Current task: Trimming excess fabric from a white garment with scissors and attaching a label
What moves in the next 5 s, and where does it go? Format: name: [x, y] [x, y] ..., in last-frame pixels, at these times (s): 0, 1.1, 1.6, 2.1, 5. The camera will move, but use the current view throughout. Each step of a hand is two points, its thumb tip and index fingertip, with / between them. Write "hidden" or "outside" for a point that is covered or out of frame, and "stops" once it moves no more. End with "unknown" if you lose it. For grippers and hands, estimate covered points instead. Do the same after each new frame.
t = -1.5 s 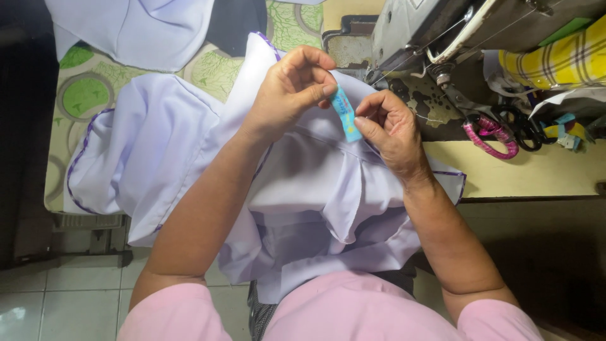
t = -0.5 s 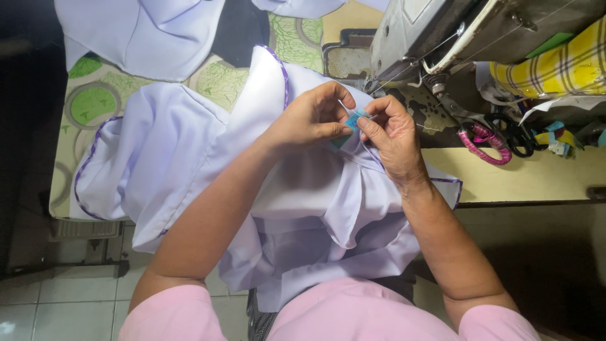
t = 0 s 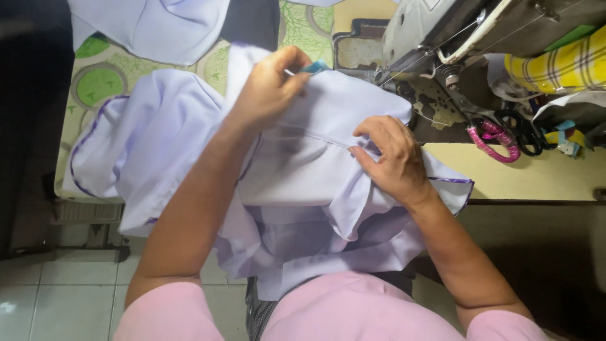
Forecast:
white garment with purple trim: [284, 170] [298, 195] [292, 218] outside [358, 190]
small blue label: [313, 68] [171, 123] [174, 158] [181, 219] [366, 122]
left hand: [307, 74]/[308, 72] [170, 123]/[166, 124] outside [150, 238]/[174, 277] [361, 120]/[366, 107]
right hand: [355, 146]/[358, 136] [450, 160]/[454, 158] [546, 305]/[594, 269] outside outside

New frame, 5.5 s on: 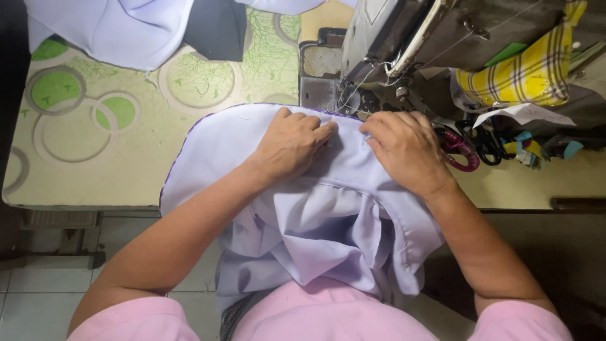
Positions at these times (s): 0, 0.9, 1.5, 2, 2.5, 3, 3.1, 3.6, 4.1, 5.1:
white garment with purple trim: [312, 204] [309, 202] [309, 199] [313, 178] [311, 172] [314, 171] [314, 172] [301, 189] [267, 161] [247, 157]
small blue label: hidden hidden hidden hidden [292, 57] [178, 137] [155, 153] [45, 231] [44, 80] hidden
left hand: [325, 140]/[334, 123] [324, 139]/[334, 122] [323, 124]/[334, 108] [321, 66]/[325, 67] [282, 64]/[292, 57] [218, 253]/[200, 219] [250, 238]/[229, 216] [76, 230]/[67, 215] [42, 96]/[36, 72] [78, 90]/[87, 73]
right hand: [369, 139]/[367, 124] [426, 109]/[430, 115] [370, 137]/[374, 107] [428, 72]/[398, 67] [403, 110]/[420, 87] [400, 252]/[413, 215] [382, 234]/[398, 205] [480, 222]/[509, 211] [509, 206]/[521, 171] [303, 165]/[296, 131]

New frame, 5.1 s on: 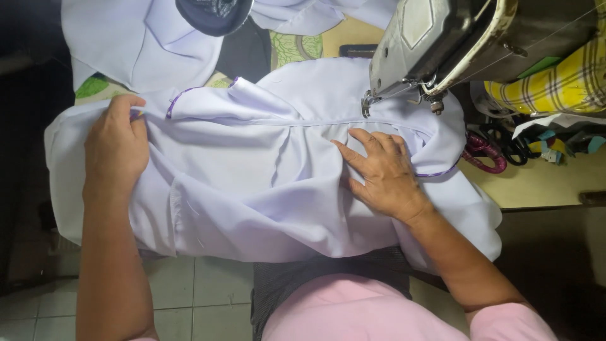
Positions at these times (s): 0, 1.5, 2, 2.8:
white garment with purple trim: [284, 170] [297, 191] stops
small blue label: hidden [377, 144] [359, 140] [356, 142]
left hand: [136, 121]/[142, 104] [368, 147]/[369, 152] [348, 150]/[347, 153] [337, 142]/[347, 152]
right hand: [344, 175]/[335, 144] [370, 151]/[378, 134] [380, 134]/[381, 133] [377, 135]/[377, 135]

